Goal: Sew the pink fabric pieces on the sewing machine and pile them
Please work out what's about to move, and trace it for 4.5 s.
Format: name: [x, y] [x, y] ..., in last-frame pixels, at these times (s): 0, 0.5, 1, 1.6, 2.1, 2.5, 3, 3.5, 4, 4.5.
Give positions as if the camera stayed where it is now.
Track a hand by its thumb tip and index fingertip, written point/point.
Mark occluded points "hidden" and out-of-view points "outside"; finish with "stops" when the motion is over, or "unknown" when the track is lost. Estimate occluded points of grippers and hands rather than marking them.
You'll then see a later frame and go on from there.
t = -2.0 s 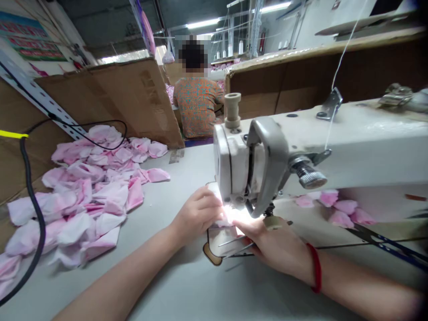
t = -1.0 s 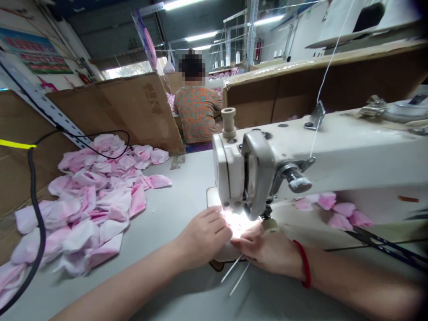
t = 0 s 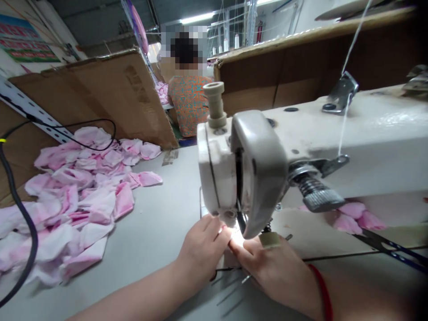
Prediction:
pink fabric rosette: [231, 235] [229, 235] [228, 243] [233, 251] [223, 224] [214, 214] [223, 223] [225, 230] [226, 233] [226, 228]
metal tweezers: [239, 285] [241, 284] [239, 287] [247, 265] hidden hidden hidden hidden hidden hidden
left hand: [229, 236]/[229, 239] [226, 237]/[232, 233] [219, 235]/[223, 233] [229, 238]/[230, 240] [227, 237]/[233, 234] [226, 237]/[232, 229] [214, 234]/[219, 229] [223, 235]/[225, 234] [220, 236]/[230, 232] [218, 241]/[235, 239]
right hand: [249, 259]/[231, 250] [249, 258]/[232, 246] [247, 258]/[234, 258] [250, 258]/[253, 260] [256, 225]/[265, 235] [259, 220]/[265, 231] [265, 216]/[274, 227] [264, 218]/[270, 228] [259, 225]/[264, 236] [266, 222]/[273, 233]

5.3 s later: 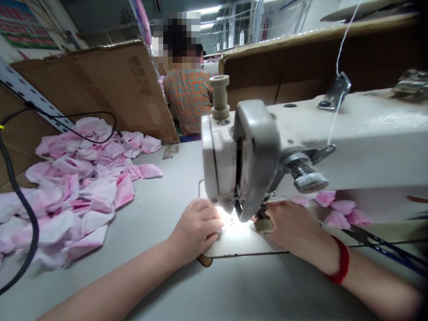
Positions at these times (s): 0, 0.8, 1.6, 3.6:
pink fabric rosette: [224, 221] [212, 204] [211, 202] [159, 239]
left hand: [217, 227]/[227, 228] [221, 228]/[227, 222] [217, 225]/[222, 225] [136, 241]/[141, 234]

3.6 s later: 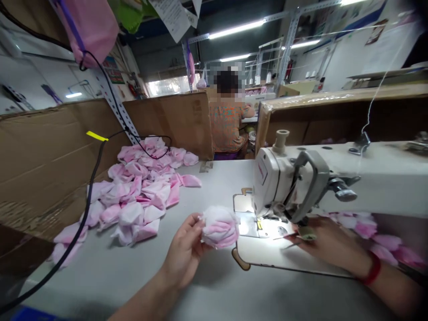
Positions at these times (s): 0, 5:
pink fabric rosette: [220, 226] [224, 169]
left hand: [207, 224]/[206, 221] [190, 160]/[189, 156]

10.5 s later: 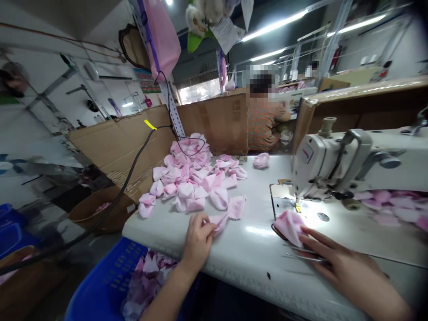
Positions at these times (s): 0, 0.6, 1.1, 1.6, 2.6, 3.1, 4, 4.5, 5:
metal tweezers: [306, 256] [306, 252] [303, 251] [304, 251] [299, 236] [308, 242] hidden hidden hidden
pink fabric petal: [290, 226] [290, 224] [289, 223] [290, 221] [291, 198] [291, 199] [290, 198] [287, 194] [285, 193]
pink fabric petal: [218, 223] [233, 233] [248, 232] [263, 231] [288, 221] [294, 219] stops
left hand: [210, 230]/[219, 228] [226, 228]/[234, 222] [253, 209]/[253, 215] [257, 237]/[275, 236] [297, 212]/[298, 212] [301, 211]/[303, 211] [302, 214]/[306, 213] [297, 211]/[303, 207] [295, 211]/[302, 209]
right hand: [312, 254]/[298, 238] [313, 251]/[298, 237] [316, 253]/[297, 235] [317, 251]/[298, 233] [308, 227]/[302, 225] [308, 231]/[300, 225] [335, 221]/[334, 227] [332, 210]/[338, 220] [333, 208]/[333, 215]

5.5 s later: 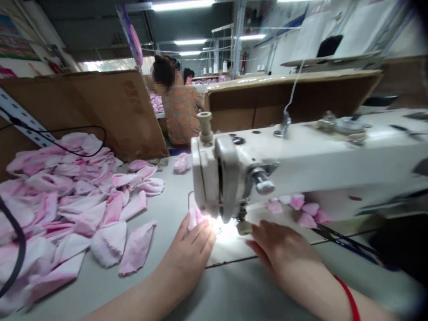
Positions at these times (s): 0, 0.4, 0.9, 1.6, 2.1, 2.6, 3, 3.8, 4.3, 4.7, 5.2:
metal tweezers: hidden [335, 237] [268, 294] [246, 230] [247, 219] hidden hidden hidden hidden hidden hidden
pink fabric petal: [199, 217] [200, 216] [203, 237] [198, 209] [209, 231] [209, 237] [210, 237] [195, 217] [199, 217] stops
pink fabric petal: [214, 230] [215, 228] [233, 286] [223, 238] [206, 242] [205, 245] [205, 244] [209, 247] [214, 240] [214, 231] [212, 238]
left hand: [208, 248]/[219, 234] [196, 249]/[223, 236] [235, 287]/[244, 277] [210, 250]/[215, 246] [202, 228]/[208, 229] [203, 230]/[204, 238] [201, 230]/[210, 234] [209, 236]/[216, 236] [210, 240]/[217, 234] [208, 243]/[217, 235] [207, 235]/[214, 229]
right hand: [258, 237]/[254, 230] [358, 251]/[348, 235] [282, 300]/[272, 303] [253, 232]/[259, 242] [247, 224]/[254, 230] [239, 223]/[242, 230] [239, 223]/[246, 235] unknown

